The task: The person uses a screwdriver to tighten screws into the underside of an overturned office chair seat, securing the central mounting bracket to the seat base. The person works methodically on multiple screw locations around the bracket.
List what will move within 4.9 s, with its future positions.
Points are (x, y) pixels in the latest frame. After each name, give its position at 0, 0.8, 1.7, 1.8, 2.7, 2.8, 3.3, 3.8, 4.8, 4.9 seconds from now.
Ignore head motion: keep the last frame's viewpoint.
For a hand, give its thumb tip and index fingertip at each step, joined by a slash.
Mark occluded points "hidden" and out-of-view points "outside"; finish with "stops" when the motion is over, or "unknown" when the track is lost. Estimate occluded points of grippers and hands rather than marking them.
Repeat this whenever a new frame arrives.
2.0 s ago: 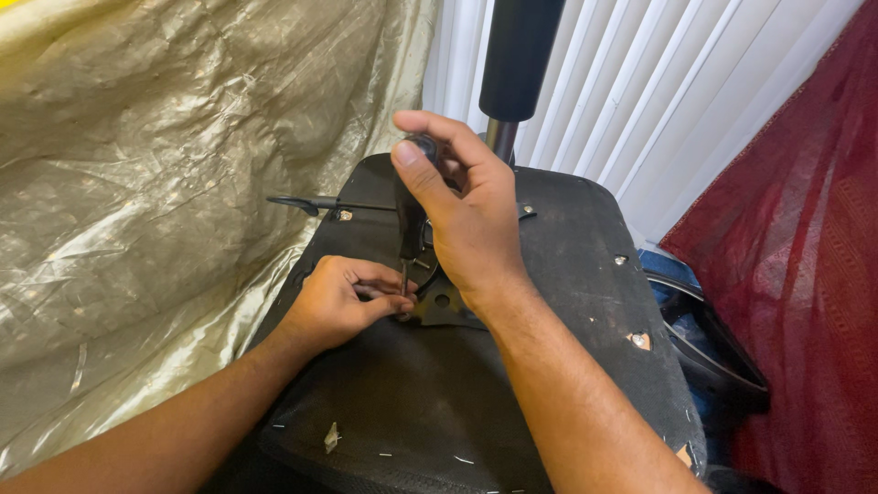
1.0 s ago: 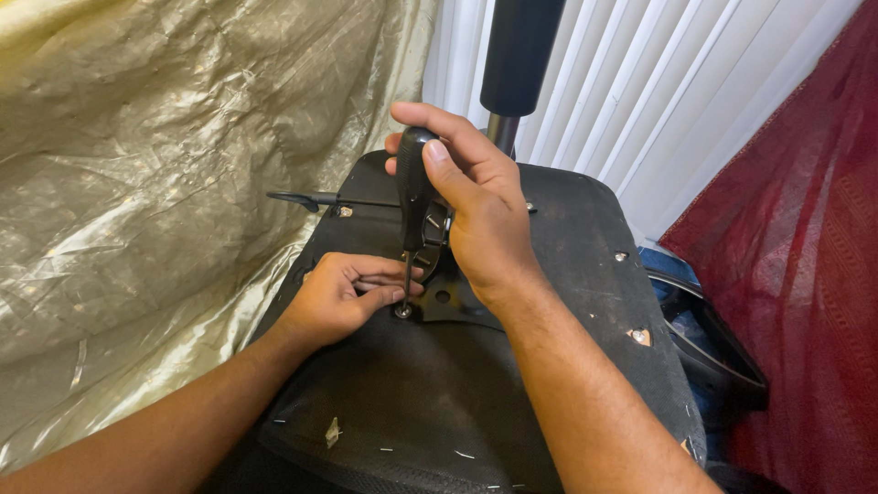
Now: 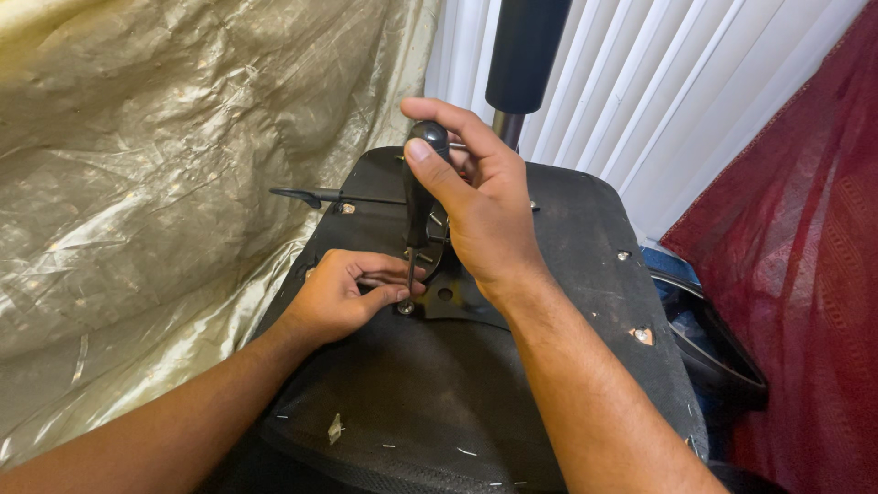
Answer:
right hand: (413, 152)/(408, 108) (410, 150)/(408, 109) (427, 140)/(409, 106) (427, 139)/(409, 108) (430, 142)/(418, 103) (414, 135)/(405, 98) (430, 138)/(413, 102) (412, 146)/(411, 119) (421, 150)/(418, 113) (412, 152)/(415, 109)

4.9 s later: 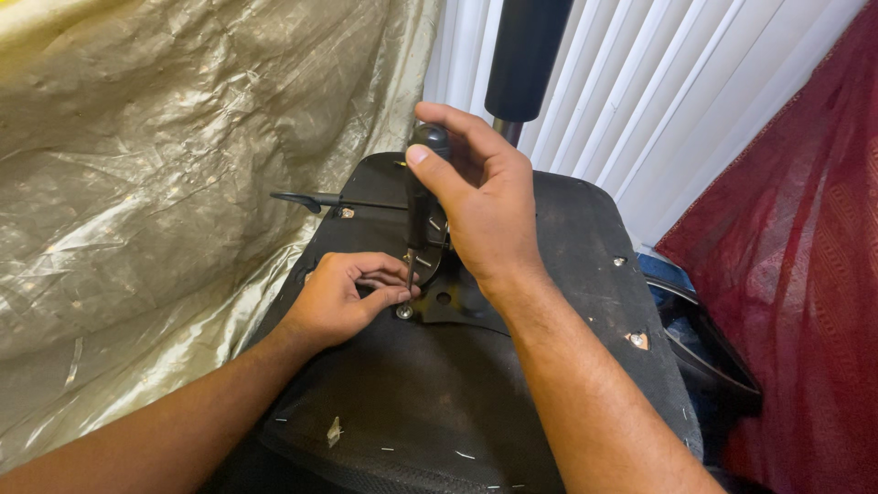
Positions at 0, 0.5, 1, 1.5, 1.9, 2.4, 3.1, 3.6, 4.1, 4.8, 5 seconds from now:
right hand: (412, 152)/(415, 109) (420, 147)/(415, 105) (403, 155)/(404, 107) (423, 141)/(399, 110) (418, 145)/(406, 111) (422, 142)/(413, 110) (429, 144)/(414, 114) (419, 146)/(413, 113) (440, 131)/(412, 117) stops

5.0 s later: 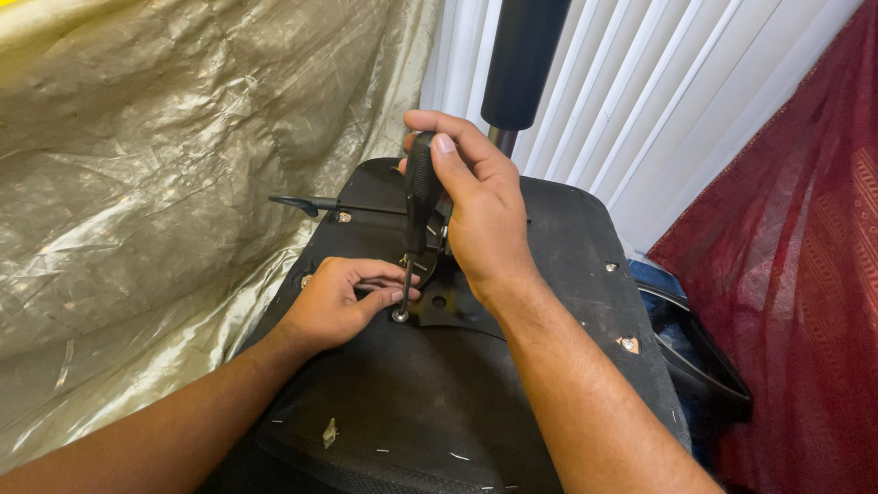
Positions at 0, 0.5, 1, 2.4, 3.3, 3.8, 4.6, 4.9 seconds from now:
black-handled screwdriver: (417, 222) (418, 222) (414, 220) (417, 228) (411, 226) (416, 235) (230, 221) (242, 264)
black office chair: (443, 288) (443, 288) (443, 288) (443, 288) (443, 288) (443, 288) (466, 285) (470, 282)
left hand: (398, 294)/(413, 281) (402, 296)/(406, 279) (399, 295)/(412, 278) (400, 301)/(415, 291) (399, 293)/(403, 283) (397, 307)/(407, 296) (308, 284)/(276, 270) (304, 291)/(319, 292)
right hand: (439, 135)/(408, 117) (434, 144)/(423, 101) (429, 141)/(404, 114) (401, 170)/(402, 119) (400, 188)/(410, 129) (431, 178)/(462, 103) (620, 334)/(598, 330) (645, 347)/(604, 350)

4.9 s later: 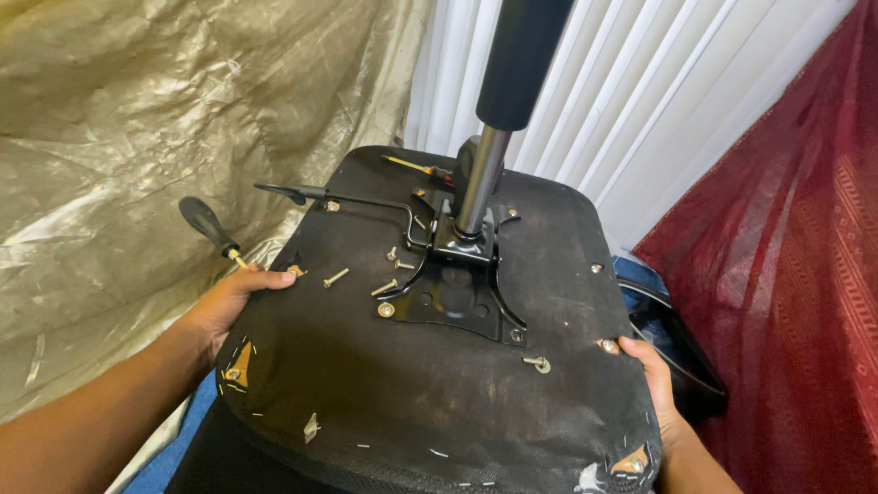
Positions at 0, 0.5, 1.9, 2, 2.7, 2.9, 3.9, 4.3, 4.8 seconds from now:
black-handled screwdriver: (226, 247) (231, 237) (222, 159) (216, 160) (206, 162) (223, 167) (292, 160) (370, 170) (402, 201)
black office chair: (456, 272) (465, 270) (466, 254) (466, 259) (471, 265) (477, 272) (467, 287) stops
left hand: (289, 277)/(304, 278) (293, 278)/(293, 280) (290, 259)/(262, 221) (285, 261)/(261, 223) (287, 273)/(258, 228) (291, 284)/(262, 236) (281, 223)/(301, 248) (356, 214)/(356, 241) (402, 260)/(420, 272)
right hand: (623, 340)/(584, 342) (635, 341)/(598, 351) (626, 310)/(600, 317) (628, 314)/(604, 322) (648, 333)/(644, 318) (659, 348)/(670, 329) (578, 342)/(580, 280) (400, 241)/(412, 164) (393, 129)/(398, 118)

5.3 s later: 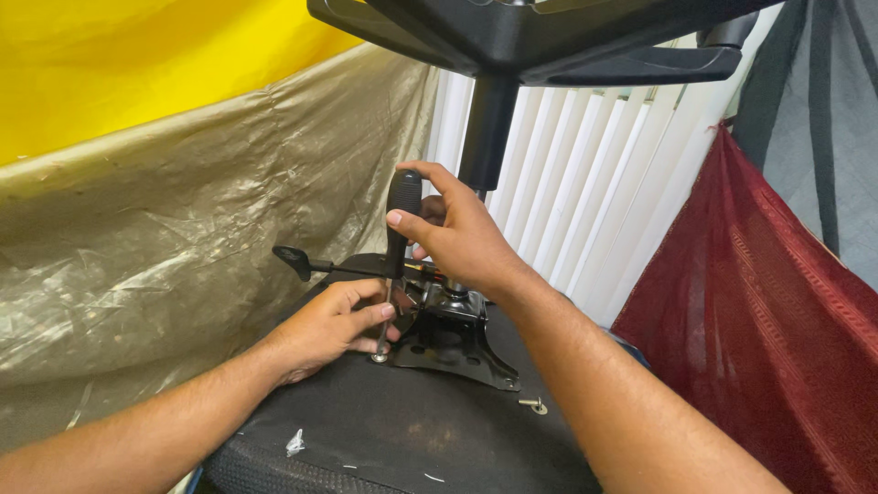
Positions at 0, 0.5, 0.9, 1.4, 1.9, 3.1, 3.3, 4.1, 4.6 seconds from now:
left hand: (392, 308)/(409, 308) (382, 347)/(403, 324) (378, 347)/(398, 330) (376, 359)/(386, 339) stops
right hand: (388, 217)/(395, 167) (374, 207)/(389, 165) (380, 211)/(392, 164) (376, 220)/(388, 164) (390, 211)/(375, 165) (379, 216)/(382, 165) (376, 220)/(379, 168) (381, 216)/(385, 172) (398, 201)/(394, 172)

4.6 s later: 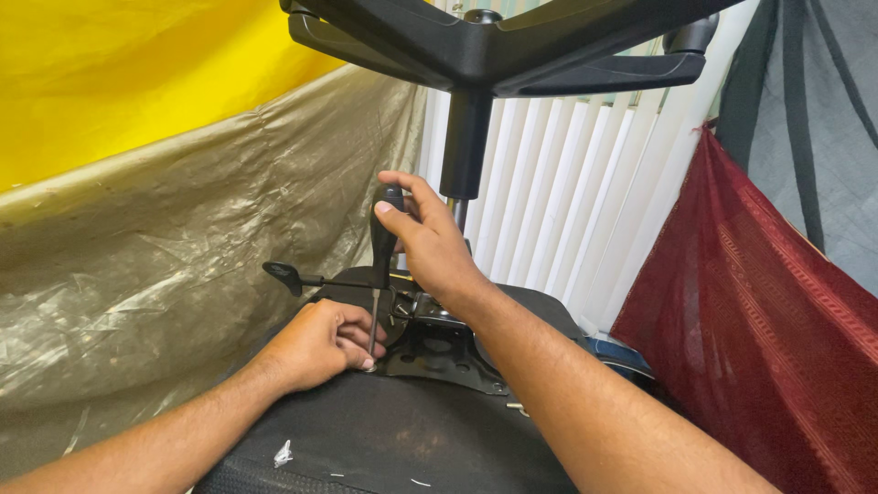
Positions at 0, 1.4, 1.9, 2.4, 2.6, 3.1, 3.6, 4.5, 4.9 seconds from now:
left hand: (367, 362)/(380, 342) (368, 364)/(385, 333) (368, 358)/(374, 339) (370, 336)/(386, 321) (372, 337)/(379, 327) (370, 349)/(381, 328) (371, 358)/(377, 340) (371, 357)/(384, 339) (371, 355)/(376, 341)

